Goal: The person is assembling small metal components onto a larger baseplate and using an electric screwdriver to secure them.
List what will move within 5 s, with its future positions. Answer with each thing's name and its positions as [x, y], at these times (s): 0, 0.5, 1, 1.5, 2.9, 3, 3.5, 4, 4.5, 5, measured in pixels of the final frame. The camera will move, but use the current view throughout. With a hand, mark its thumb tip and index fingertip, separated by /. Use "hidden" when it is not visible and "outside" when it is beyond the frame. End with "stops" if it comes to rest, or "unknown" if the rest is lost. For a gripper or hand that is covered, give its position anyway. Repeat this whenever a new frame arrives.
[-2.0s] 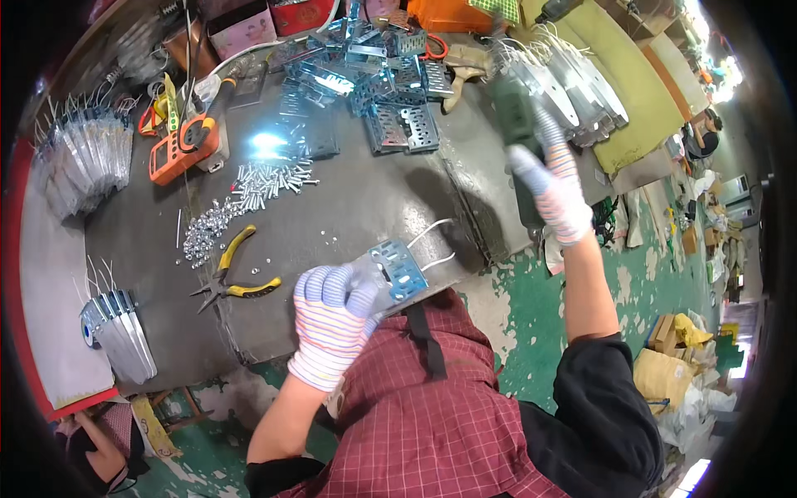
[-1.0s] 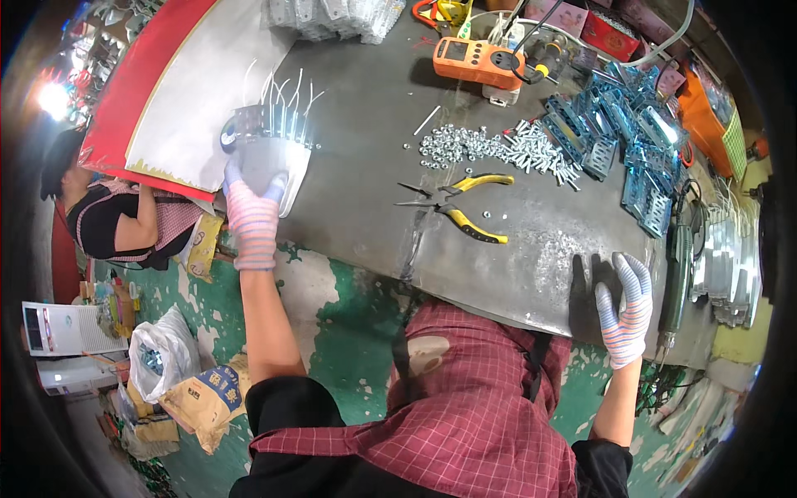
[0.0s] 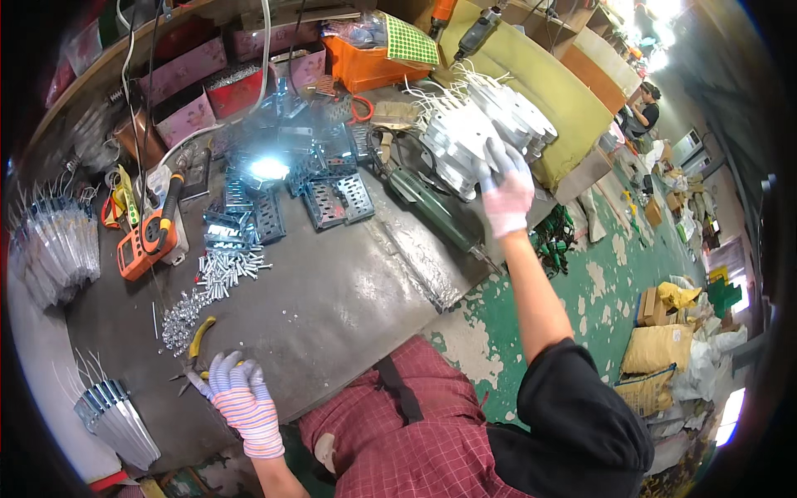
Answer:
tapered metal heating plate with white wires: [476, 137] [290, 309] [252, 371] [236, 362] [313, 393] [310, 393] [276, 396] [256, 385] [259, 383] [265, 376]
blue perforated metal bracket: [323, 204] [323, 204] [323, 204] [328, 262] [294, 352] [293, 352] [247, 359] [225, 349] [226, 348] [241, 352]
small silver screw: hidden hidden hidden hidden hidden hidden hidden [276, 281] [267, 312] [258, 350]
left hand: [255, 374]/[253, 371] [268, 335]/[255, 306] [203, 381]/[220, 353] [184, 373]/[198, 345] [298, 385]/[309, 356] [291, 384]/[307, 356] [239, 384]/[274, 366] [218, 373]/[244, 352] [222, 376]/[243, 356] [251, 380]/[238, 361]
right hand: [477, 162]/[491, 140] [322, 357]/[320, 324] [305, 295]/[306, 264] [345, 253]/[343, 247] [303, 337]/[301, 325] [301, 336]/[300, 322] [276, 300]/[280, 288] [286, 287]/[287, 271] [281, 283]/[282, 269] [264, 347]/[267, 334]

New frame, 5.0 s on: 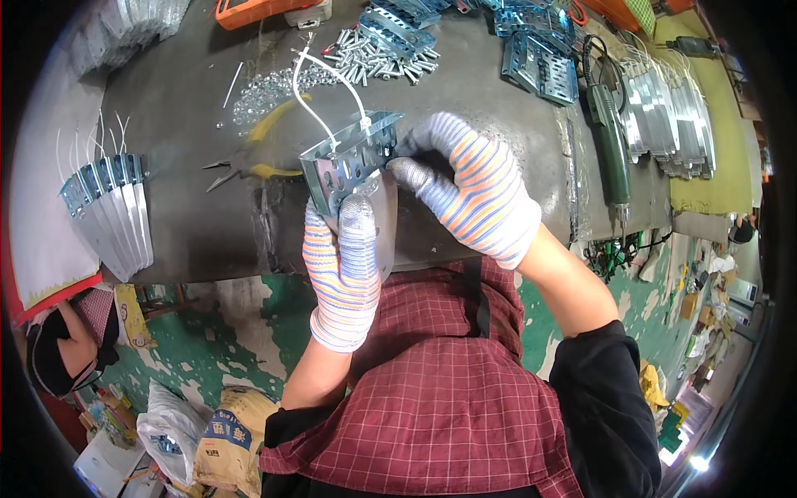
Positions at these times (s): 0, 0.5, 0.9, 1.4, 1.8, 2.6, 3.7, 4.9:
tapered metal heating plate with white wires: [374, 205] [378, 207] [376, 212] [363, 215] [362, 207] [420, 199] [501, 232] [474, 227]
blue perforated metal bracket: [351, 159] [361, 156] [357, 160] [343, 150] [337, 144] [412, 151] [489, 159] [463, 179]
left hand: [354, 203]/[341, 170] [357, 199]/[358, 169] [343, 197]/[357, 172] [317, 182]/[364, 166] [318, 180]/[361, 158] [425, 191]/[407, 163] [462, 166]/[447, 165] [388, 200]/[367, 178]
right hand: [402, 165]/[416, 151] [406, 159]/[423, 147] [393, 169]/[417, 166] [419, 84]/[431, 70] [429, 65]/[432, 55] [431, 205]/[437, 176] [548, 287]/[521, 163] [490, 287]/[512, 194]

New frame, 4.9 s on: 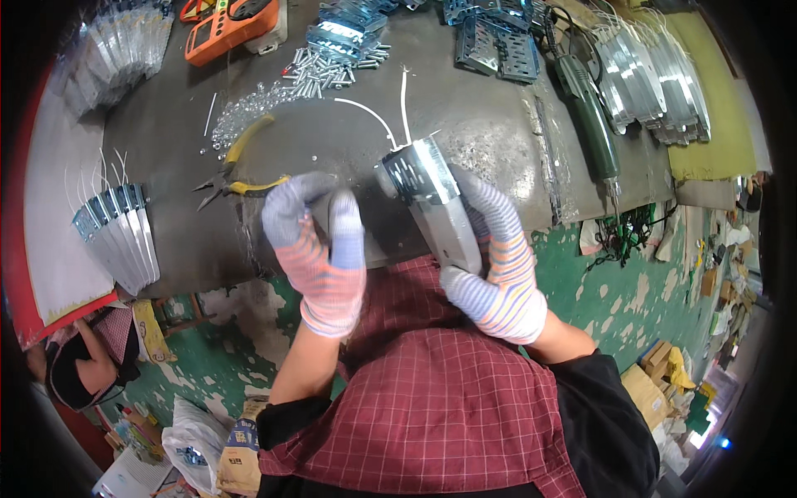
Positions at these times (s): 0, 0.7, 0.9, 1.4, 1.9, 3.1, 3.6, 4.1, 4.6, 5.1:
green electric screwdriver: [592, 122] [592, 122] [592, 122] [598, 162] [544, 183] [559, 185] [560, 183] [558, 184] stops
tapered metal heating plate with white wires: [441, 218] [412, 223] [414, 235] [420, 229] stops
blue perforated metal bracket: [418, 172] [400, 176] [401, 184] [411, 181] stops
left hand: [345, 200]/[322, 182] [378, 218]/[367, 202] [377, 220]/[368, 204] [392, 210]/[381, 201] [386, 217]/[379, 206] [272, 124]/[263, 113] [287, 118]/[286, 98] [294, 114]/[289, 103] [382, 219]/[382, 205] [400, 220]/[390, 205]
right hand: [452, 276]/[458, 179] [411, 273]/[427, 189] [551, 145]/[563, 120] [652, 142]/[621, 117] [591, 168]/[571, 151] [608, 174]/[576, 127] [610, 174]/[581, 125] [612, 175]/[584, 133] [604, 171]/[579, 130] [605, 175]/[584, 135]

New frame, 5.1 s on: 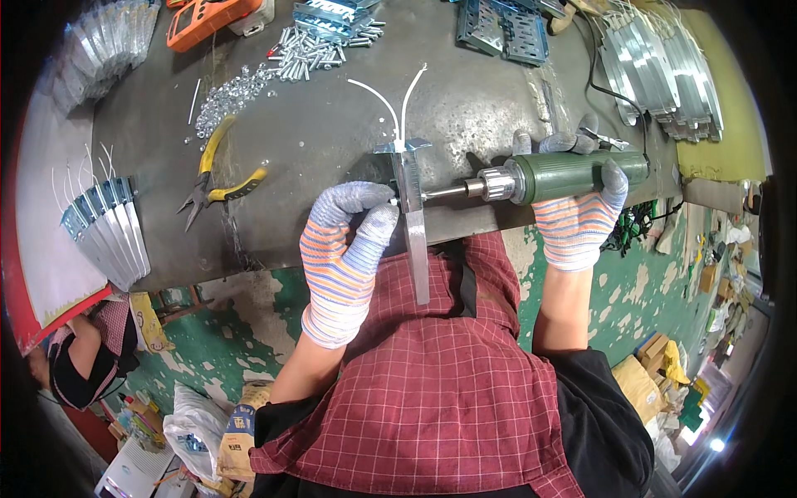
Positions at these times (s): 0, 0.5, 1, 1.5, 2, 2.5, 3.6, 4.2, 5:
green electric screwdriver: [558, 176] [559, 176] [559, 174] [560, 171] [557, 175] [557, 176] [564, 188] [570, 179] [577, 180]
tapered metal heating plate with white wires: [415, 229] [415, 229] [415, 229] [415, 229] [415, 229] [415, 229] [415, 229] [409, 237] [393, 229]
blue perforated metal bracket: [407, 177] [407, 177] [407, 177] [407, 177] [407, 177] [407, 177] [407, 177] [396, 192] [389, 229]
yellow-handled pliers: [214, 182] [214, 182] [214, 182] [144, 179] [288, 217] [309, 203] [228, 198] [219, 201] [219, 201]
left hand: [390, 213]/[379, 196] [391, 214]/[381, 198] [279, 166]/[244, 126] [94, 167]/[116, 139] [262, 268]/[215, 107] [337, 196]/[222, 72] [272, 164]/[211, 133] [412, 260]/[372, 205] [419, 296]/[381, 236]
right hand: [615, 169]/[593, 124] [614, 171]/[597, 127] [622, 171]/[597, 117] [620, 165]/[597, 117] [623, 170]/[591, 111] [622, 177]/[605, 127] [637, 191]/[615, 124] [659, 182]/[621, 121] [664, 184]/[630, 125]

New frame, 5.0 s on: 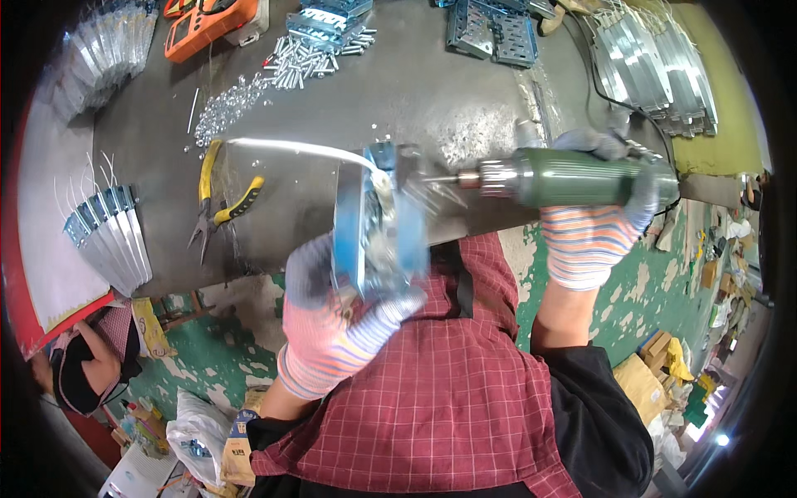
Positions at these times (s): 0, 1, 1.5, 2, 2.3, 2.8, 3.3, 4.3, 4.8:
green electric screwdriver: [567, 178] [557, 193] [556, 194] [555, 199] [554, 202] [554, 203] [557, 202] [557, 212] [559, 201]
tapered metal heating plate with white wires: [384, 230] [406, 190] stops
blue perforated metal bracket: [380, 230] [421, 254] stops
yellow-handled pliers: [215, 207] [215, 207] [215, 207] [215, 207] [215, 207] [215, 207] [180, 184] [353, 240] [297, 261]
small silver nut: hidden hidden [388, 234] [402, 234] [405, 237] stops
left hand: [411, 295]/[373, 237] [249, 165]/[251, 153] [379, 238]/[372, 221] [396, 246]/[386, 229] [398, 245]/[388, 233] [291, 205]/[252, 177] [212, 163]/[155, 135] [366, 213]/[318, 91] [276, 285]/[195, 156]
right hand: [654, 177]/[617, 121] [616, 178]/[584, 133] [618, 179]/[587, 131] [619, 187]/[589, 137] [621, 192]/[596, 147] [620, 190]/[595, 139] [620, 189]/[595, 138] [618, 206]/[604, 160] [619, 193]/[603, 144]

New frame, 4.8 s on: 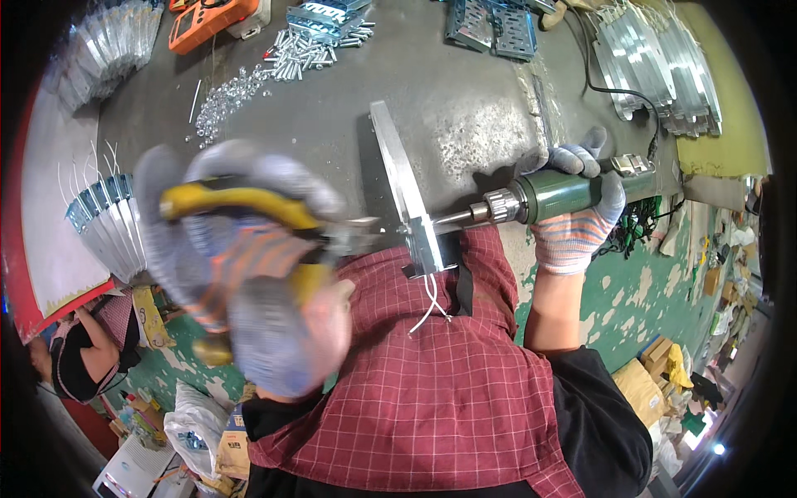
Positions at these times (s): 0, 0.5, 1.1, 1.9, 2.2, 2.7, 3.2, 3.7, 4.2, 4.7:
green electric screwdriver: [560, 193] [574, 164] [587, 61] [593, 92] stops
tapered metal heating plate with white wires: [402, 184] [408, 196] [444, 174] [113, 217] [126, 216] stops
blue perforated metal bracket: [423, 247] [436, 244] [476, 156] [107, 185] [121, 183] stops
yellow-handled pliers: [280, 237] [223, 152] stops
tapered metal heating plate with white wires: hidden hidden hidden hidden [665, 53] [665, 56] [317, 152] [301, 181] [316, 173] [332, 167]
blue perforated metal bracket: [471, 24] [471, 24] [471, 24] [471, 24] [471, 24] [471, 24] [471, 24] [443, 74] [432, 169] [361, 254]
left hand: [249, 253]/[184, 128] [375, 205]/[401, 147] [442, 227]/[427, 174] [129, 252]/[98, 254] [128, 253]/[107, 258] [288, 158]/[285, 135] [302, 161]/[323, 112] [281, 173]/[305, 128] [254, 145]/[309, 118] [299, 161]/[309, 135]
right hand: [623, 187]/[608, 136] [638, 136]/[605, 96] [577, 99]/[596, 60] [496, 166]/[496, 128] [629, 85]/[646, 65] [654, 83]/[674, 80] [452, 58]/[470, 14] [482, 85]/[488, 89] [464, 174]/[462, 157] [392, 236]/[396, 219]

